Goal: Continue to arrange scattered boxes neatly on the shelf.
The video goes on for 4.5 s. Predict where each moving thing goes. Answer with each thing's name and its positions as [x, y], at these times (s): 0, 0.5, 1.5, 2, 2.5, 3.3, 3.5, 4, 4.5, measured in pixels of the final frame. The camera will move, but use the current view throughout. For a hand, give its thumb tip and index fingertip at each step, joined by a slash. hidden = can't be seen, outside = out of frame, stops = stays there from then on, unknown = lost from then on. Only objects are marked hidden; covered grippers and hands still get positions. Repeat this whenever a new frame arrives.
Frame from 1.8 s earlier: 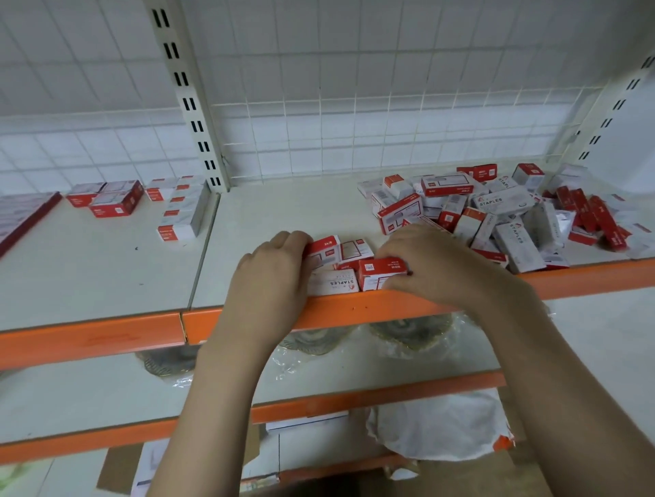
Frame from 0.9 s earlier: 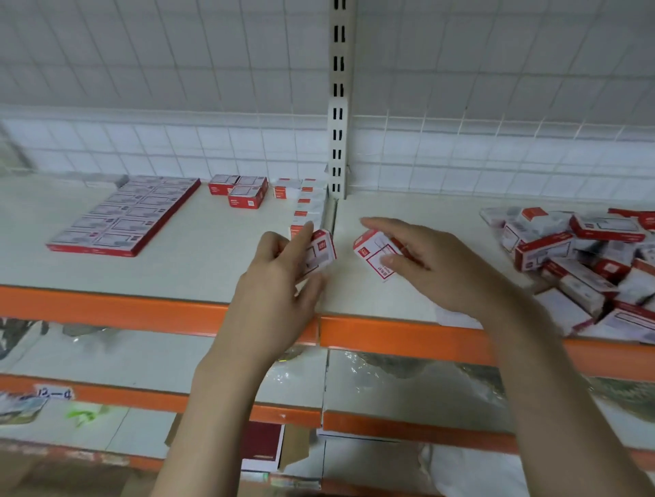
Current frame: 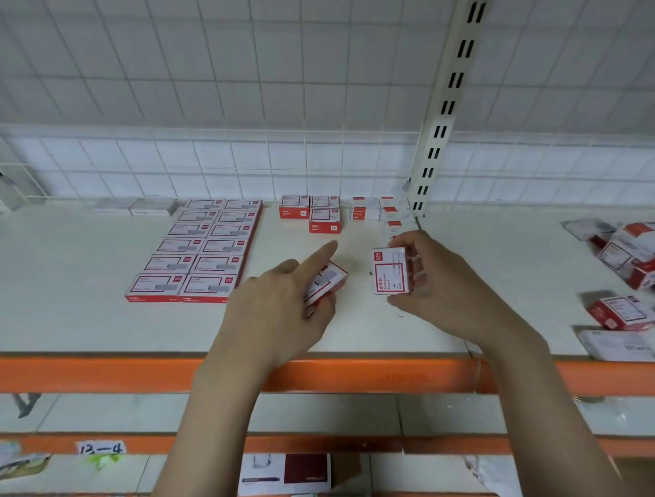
flat red and white staple box: [324, 282] [323, 261] [203, 215] [186, 220] [191, 223] [171, 225] [161, 231] [144, 240] [137, 260]
small red and white box: [391, 271] [379, 250] [304, 232] [291, 242] [285, 253] [289, 220] [289, 220] [290, 220] [294, 219]
left hand: [334, 284]/[341, 224] [328, 264]/[329, 229] [212, 228]/[225, 192] [200, 245]/[216, 208] [214, 235]/[221, 192] [192, 245]/[194, 214] [181, 251]/[185, 220] [170, 259]/[171, 226] [165, 282]/[172, 247]
right hand: [384, 295]/[388, 248] [370, 274]/[376, 228] [287, 248]/[303, 214] [263, 245]/[297, 229] [292, 268]/[280, 249] [295, 222]/[287, 213] [293, 222]/[288, 213] [295, 223]/[290, 216] [276, 228]/[283, 211]

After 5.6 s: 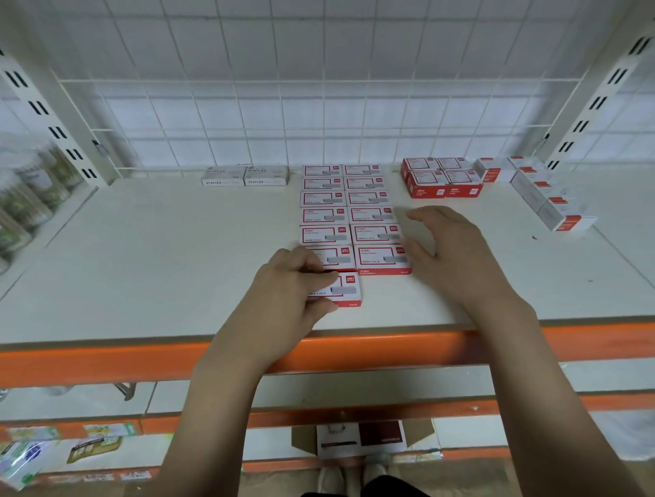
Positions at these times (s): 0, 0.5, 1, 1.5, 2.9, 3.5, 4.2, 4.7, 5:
small red and white box: hidden hidden outside outside outside outside outside [602, 293] [510, 278]
white staples box: hidden hidden outside outside outside outside outside outside [623, 269]
left hand: [326, 307]/[331, 280] [338, 309]/[337, 278] [561, 305]/[553, 275] outside outside outside outside [617, 318]/[598, 265] [514, 306]/[503, 251]
right hand: [407, 239]/[406, 210] [438, 243]/[441, 214] outside outside outside outside outside outside [597, 288]/[589, 239]

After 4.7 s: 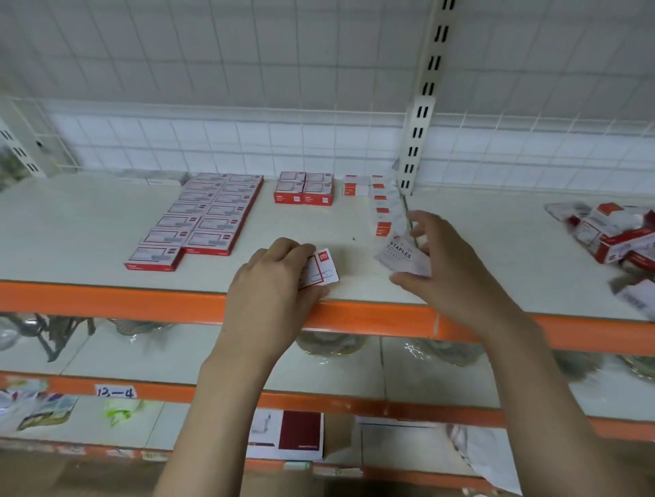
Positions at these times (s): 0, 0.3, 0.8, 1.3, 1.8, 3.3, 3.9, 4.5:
small red and white box: [318, 268] [251, 251] [264, 233] [289, 211] [287, 214] [285, 203] stops
white staples box: [403, 257] [332, 251] [334, 230] [361, 206] [341, 203] [169, 185] [130, 189] [127, 180]
left hand: [322, 287]/[313, 246] [248, 272]/[242, 229] [258, 252]/[258, 218] [292, 215]/[289, 188] [282, 224]/[283, 210] [132, 203]/[133, 183] [87, 199]/[93, 181] [92, 200]/[98, 184]
right hand: [389, 274]/[401, 213] [325, 266]/[327, 229] [331, 248]/[330, 213] [357, 220]/[355, 192] [338, 217]/[335, 191] [175, 197]/[174, 169] [139, 198]/[149, 185] [143, 198]/[146, 189]

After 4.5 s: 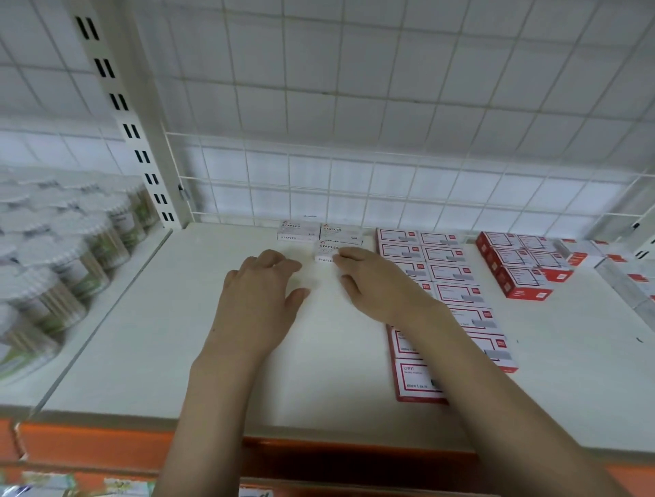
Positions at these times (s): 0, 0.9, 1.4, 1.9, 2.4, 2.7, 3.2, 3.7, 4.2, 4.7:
left hand: [305, 283]/[299, 257] [474, 293]/[462, 266] outside outside outside outside outside outside outside outside
right hand: [344, 272]/[333, 254] [540, 305]/[527, 275] outside outside outside outside outside outside outside outside

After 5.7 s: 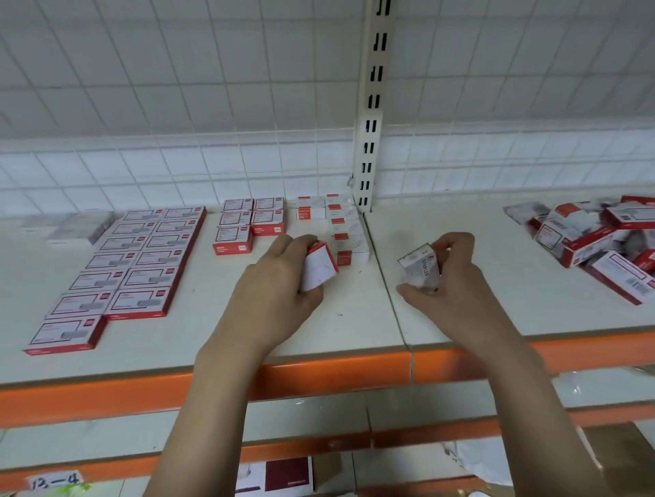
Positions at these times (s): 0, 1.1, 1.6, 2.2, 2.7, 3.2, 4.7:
small red and white box: [318, 266] [288, 292] [219, 260] [273, 243] [273, 241] [272, 236] [266, 236]
white staples box: [420, 267] [380, 294] [290, 263] [289, 265] [290, 254] [296, 254] outside
left hand: [321, 281]/[316, 230] [296, 307]/[287, 268] [221, 277]/[220, 243] [274, 247]/[277, 221] [264, 241]/[264, 235] [265, 237]/[267, 219] outside
right hand: [399, 281]/[431, 247] [372, 308]/[373, 281] [299, 280]/[294, 250] [309, 288]/[305, 252] [304, 274]/[301, 242] [304, 273]/[305, 243] outside/[16, 240]

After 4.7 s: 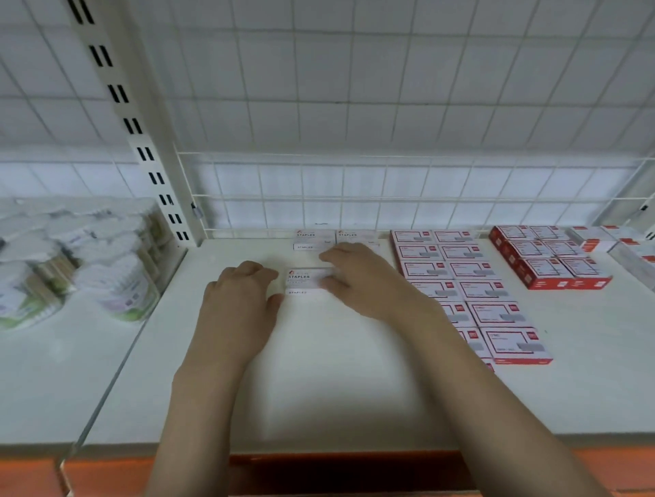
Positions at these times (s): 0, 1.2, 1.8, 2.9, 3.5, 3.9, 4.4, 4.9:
white staples box: [308, 280] [317, 250] [360, 266] hidden hidden hidden hidden hidden
left hand: [277, 291]/[274, 267] [331, 274]/[325, 247] [510, 319]/[498, 279] outside outside outside outside outside
right hand: [322, 278]/[322, 260] [392, 276]/[386, 251] [557, 329]/[545, 286] outside outside outside outside outside

